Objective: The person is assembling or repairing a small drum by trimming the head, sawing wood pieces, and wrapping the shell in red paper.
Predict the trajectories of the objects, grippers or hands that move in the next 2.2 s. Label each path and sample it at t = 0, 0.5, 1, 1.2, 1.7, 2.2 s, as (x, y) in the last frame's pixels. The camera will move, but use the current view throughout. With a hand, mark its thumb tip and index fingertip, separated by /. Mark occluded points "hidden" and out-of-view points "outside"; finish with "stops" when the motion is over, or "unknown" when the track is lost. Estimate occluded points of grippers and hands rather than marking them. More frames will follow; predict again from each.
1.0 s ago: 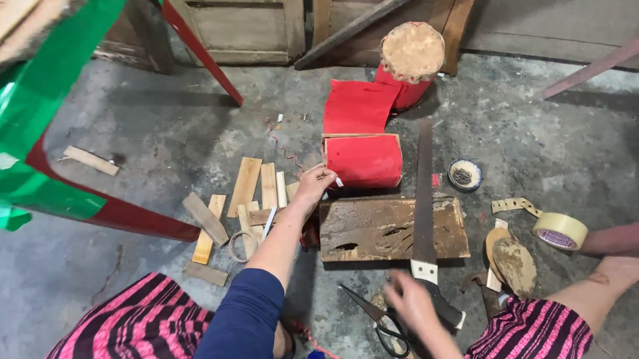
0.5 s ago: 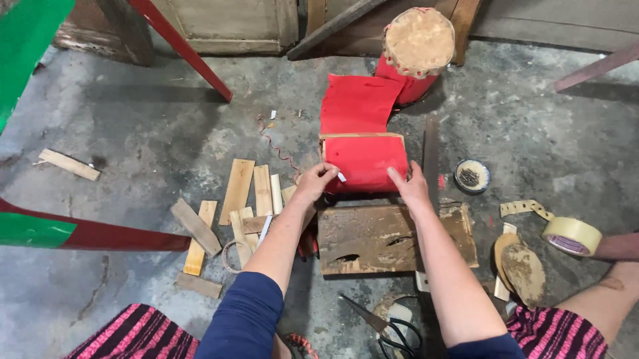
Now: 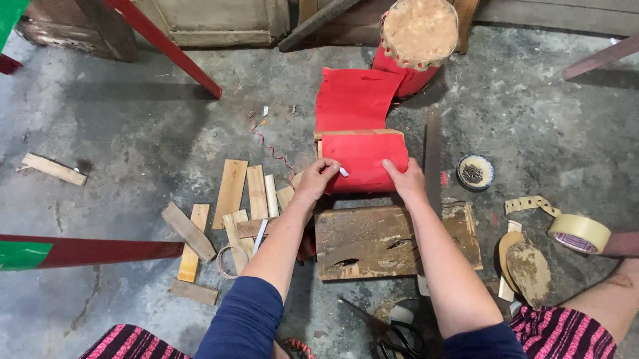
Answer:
wooden drum shell wrapped in red paper: (363, 161) (366, 157) (370, 167) (374, 174) (376, 200) (372, 254)
small white strip of tape: (343, 172) (350, 157) (351, 161) (352, 166) (351, 189) (347, 241)
left hand: (338, 166)/(338, 165) (347, 151)/(345, 150) (346, 153)/(346, 153) (348, 157)/(348, 158) (347, 179)/(346, 177) (348, 234)/(346, 232)
right hand: (381, 162)/(399, 162) (391, 145)/(399, 149) (402, 146)/(404, 155) (407, 151)/(408, 160) (414, 177)/(414, 184) (408, 234)/(409, 240)

